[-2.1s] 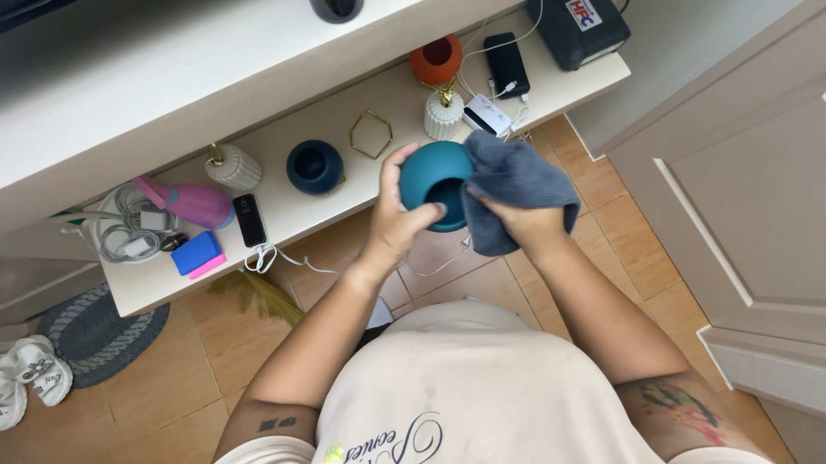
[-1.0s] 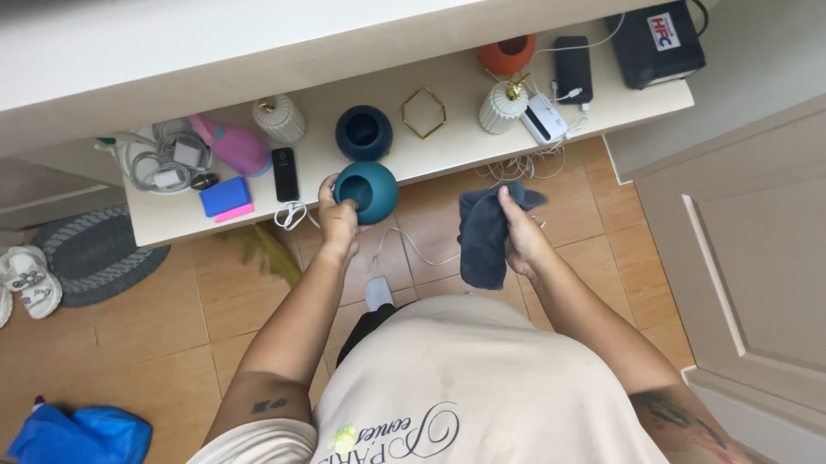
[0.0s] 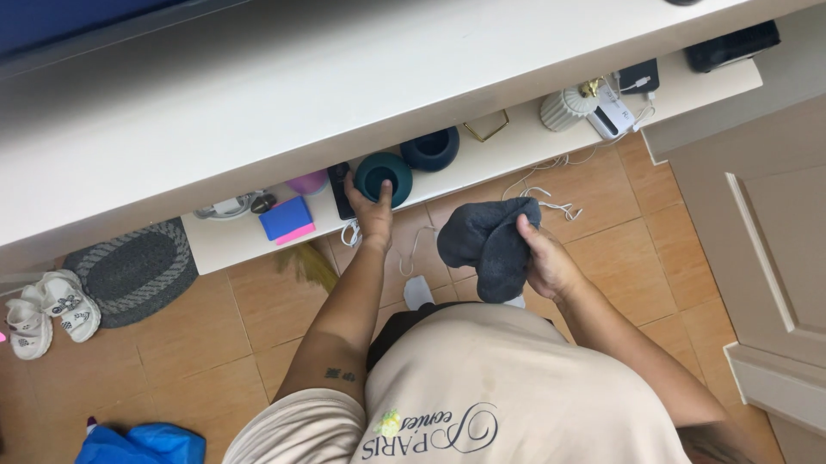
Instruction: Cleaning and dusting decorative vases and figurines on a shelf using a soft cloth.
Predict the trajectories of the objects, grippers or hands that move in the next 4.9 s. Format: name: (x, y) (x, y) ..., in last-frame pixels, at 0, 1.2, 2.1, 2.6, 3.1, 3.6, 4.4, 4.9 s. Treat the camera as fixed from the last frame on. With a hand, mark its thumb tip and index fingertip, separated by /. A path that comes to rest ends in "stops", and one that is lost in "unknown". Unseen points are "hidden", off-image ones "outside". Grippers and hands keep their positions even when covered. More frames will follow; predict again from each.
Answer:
teal round vase: (383, 179) (337, 191) stops
dark gray cloth: (490, 242) (569, 259) (588, 222) (630, 206) (584, 200) (634, 219) (577, 274) (597, 233)
gold hexagonal stand: (485, 122) (452, 114) (580, 244) (600, 206) (625, 205) (615, 218) (575, 233) (596, 221)
left hand: (386, 183)/(347, 173) (456, 125)/(435, 117) (544, 215)/(543, 239) (566, 185)/(568, 146) (606, 210)/(606, 160) (582, 199)/(602, 186) (555, 211)/(538, 185) (570, 212)/(556, 222)
right hand: (524, 216)/(498, 221) (629, 267)/(603, 252) (596, 210)/(598, 195) (598, 255)/(588, 234) (577, 220)/(551, 207) (577, 230)/(597, 193) (584, 227)/(556, 224) (661, 205)/(609, 191)

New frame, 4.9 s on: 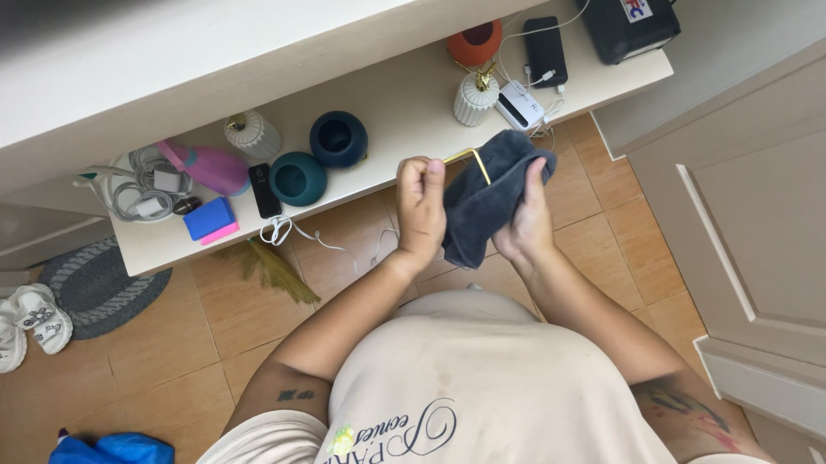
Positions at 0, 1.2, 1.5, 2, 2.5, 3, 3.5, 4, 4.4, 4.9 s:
dark gray cloth: (488, 193) (486, 224) (482, 242) (477, 239) (480, 240) (484, 247) (473, 246) (470, 252) (466, 252) (459, 252)
gold hexagonal stand: (465, 174) (403, 133) (382, 89) (364, 74) (371, 78) (370, 82) (377, 100) stops
navy round vase: (338, 139) (338, 139) (338, 139) (338, 139) (338, 139) (338, 139) (338, 139) (324, 130) (321, 132) (321, 120)
left hand: (448, 169)/(443, 181) (400, 125)/(398, 134) (391, 96)/(387, 102) (372, 81)/(366, 82) (381, 121)/(381, 131) (382, 123)/(384, 130) (338, 170)/(334, 165) (336, 164)/(341, 160) (342, 167)/(350, 163) (343, 182)/(334, 183)
right hand: (540, 161)/(499, 152) (473, 222)/(485, 211) (469, 236)/(478, 231) (463, 233)/(472, 231) (468, 236)/(474, 234) (470, 245)/(478, 242) (459, 247)/(466, 243) (454, 253)/(466, 251) (450, 254)/(463, 250) (443, 253)/(452, 247)

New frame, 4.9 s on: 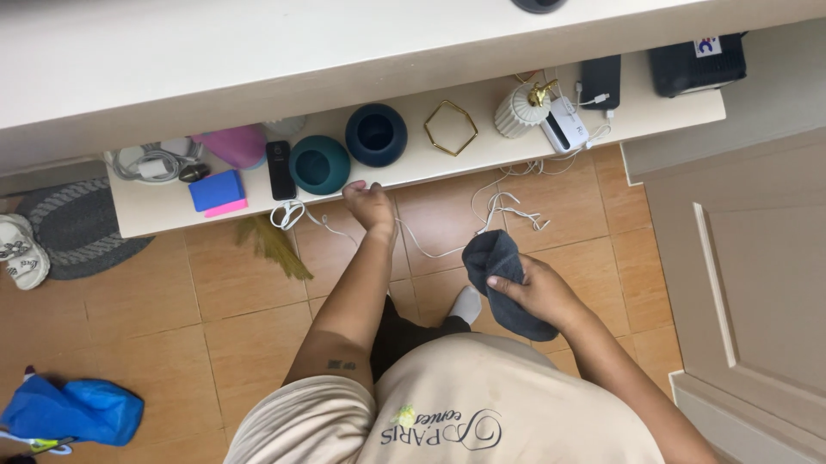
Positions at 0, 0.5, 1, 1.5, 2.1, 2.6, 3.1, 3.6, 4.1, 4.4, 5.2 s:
teal round vase: (319, 165) (336, 167) (385, 219) (500, 171) (459, 114) (460, 117) (456, 118) (448, 124) (445, 181) (411, 239) (380, 218)
dark gray cloth: (502, 281) (470, 268) (466, 236) (485, 263) (515, 279) (510, 278) (508, 268) (519, 279) (510, 231) (450, 167) (460, 158)
gold hexagonal stand: (449, 128) (449, 128) (449, 128) (449, 128) hidden hidden hidden hidden (420, 173) (389, 210) (366, 169)
left hand: (375, 184)/(366, 182) (358, 191)/(329, 174) (405, 245)/(386, 235) (491, 213)/(481, 193) (465, 143)/(454, 126) (467, 146)/(455, 127) (458, 127)/(411, 134) (442, 109)/(410, 124) (435, 177)/(425, 170) (399, 238)/(394, 226) (370, 220)/(364, 204)
right hand: (488, 281)/(493, 274) (458, 273)/(464, 264) (479, 227)/(468, 232) (532, 214)/(502, 220) (545, 248)/(520, 260) (540, 246)/(515, 259) (543, 243)/(516, 250) (564, 258)/(531, 259) (520, 220)/(502, 214) (416, 169)/(426, 177) (404, 116)/(410, 113)

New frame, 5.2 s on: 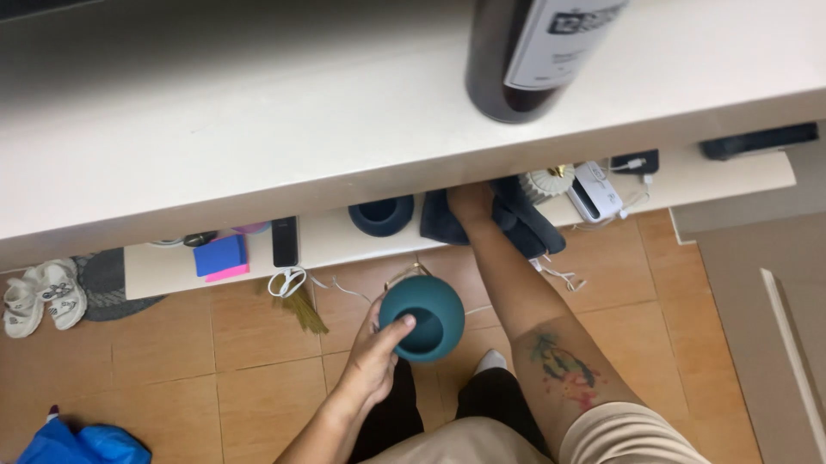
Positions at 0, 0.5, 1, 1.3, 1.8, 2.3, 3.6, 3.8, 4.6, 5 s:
teal round vase: (422, 318) (510, 207) (495, 195) (503, 191) (498, 190) (499, 189) (496, 199) stops
dark gray cloth: (506, 219) (531, 322) (535, 345) (522, 342) (521, 328) (522, 333) (589, 331) (615, 341) (483, 333) (462, 322)
gold hexagonal stand: (409, 273) hidden hidden hidden hidden hidden (489, 225) stops
left hand: (411, 320)/(403, 289) (491, 199)/(486, 180) (475, 183)/(469, 175) (486, 170)/(462, 175) (480, 172)/(467, 184) (478, 176)/(464, 181) (456, 229)/(447, 229) (478, 253)/(464, 246) (323, 179)/(287, 167) (318, 161)/(312, 157)
right hand: (446, 175)/(452, 169) (537, 311)/(544, 322) (533, 335)/(545, 345) (524, 332)/(524, 331) (523, 317)/(518, 309) (524, 321)/(520, 309) (636, 323)/(605, 301) (647, 329)/(615, 306) (512, 290)/(504, 258) (538, 284)/(532, 255)

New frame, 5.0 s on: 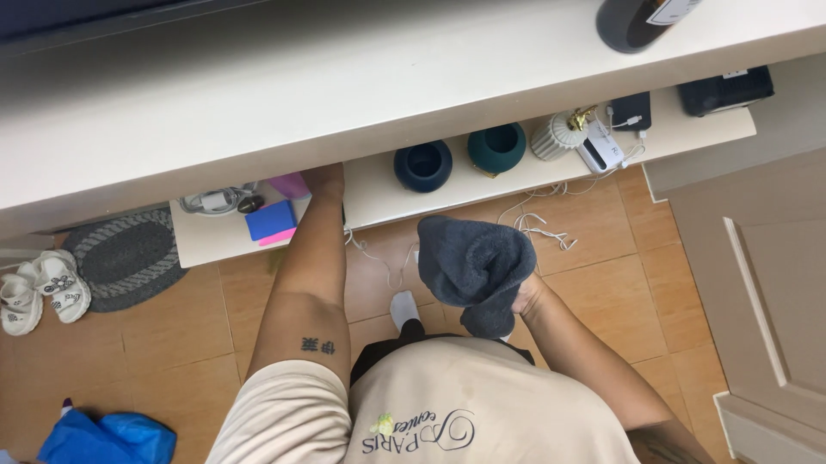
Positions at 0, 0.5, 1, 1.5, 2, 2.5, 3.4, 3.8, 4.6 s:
dark gray cloth: (476, 268) (529, 244) (591, 278) (627, 289) (603, 302) (640, 304) (664, 309) (608, 276) (646, 309)
white lid with gold bird: hidden (481, 196) (592, 260) (626, 280) (625, 281) (644, 295) (602, 266) (575, 249) (617, 279)
left hand: (334, 140)/(327, 138) (466, 205)/(459, 185) (563, 285)/(584, 265) (607, 299)/(625, 263) (604, 298)/(631, 281) (626, 316)/(640, 269) (578, 259)/(601, 239) (550, 223)/(597, 229) (628, 289)/(588, 228)
right hand: (542, 228)/(535, 206) (500, 228)/(497, 205) (574, 264)/(567, 251) (605, 275)/(619, 247) (591, 281)/(585, 264) (628, 292)/(630, 259) (631, 311)/(637, 273) (567, 285)/(568, 265) (616, 291)/(608, 270)

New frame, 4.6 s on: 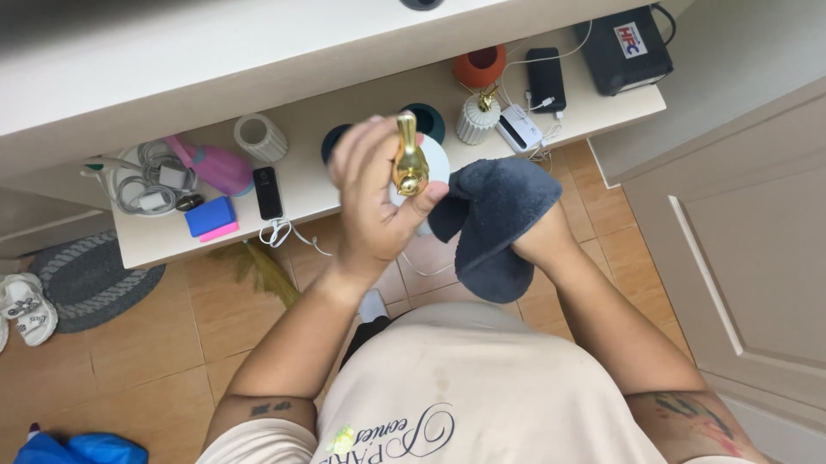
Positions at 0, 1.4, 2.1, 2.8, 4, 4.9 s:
dark gray cloth: (498, 219) (444, 235) (449, 233) (433, 228) (478, 240) (540, 256)
white lid with gold bird: (417, 165) outside (354, 1) stops
white ribbed jar: (259, 137) (259, 137) (259, 137) (277, 143) (435, 215) (456, 186)
left hand: (445, 183)/(417, 135) outside (368, 179)/(354, 173) (323, 173)/(291, 133) (440, 270)/(420, 209) (464, 211)/(457, 157)
right hand: (468, 204)/(461, 186) (421, 238)/(413, 219) (425, 230)/(415, 210) (415, 218)/(412, 201) (435, 231)/(429, 190) (577, 222)/(533, 188)

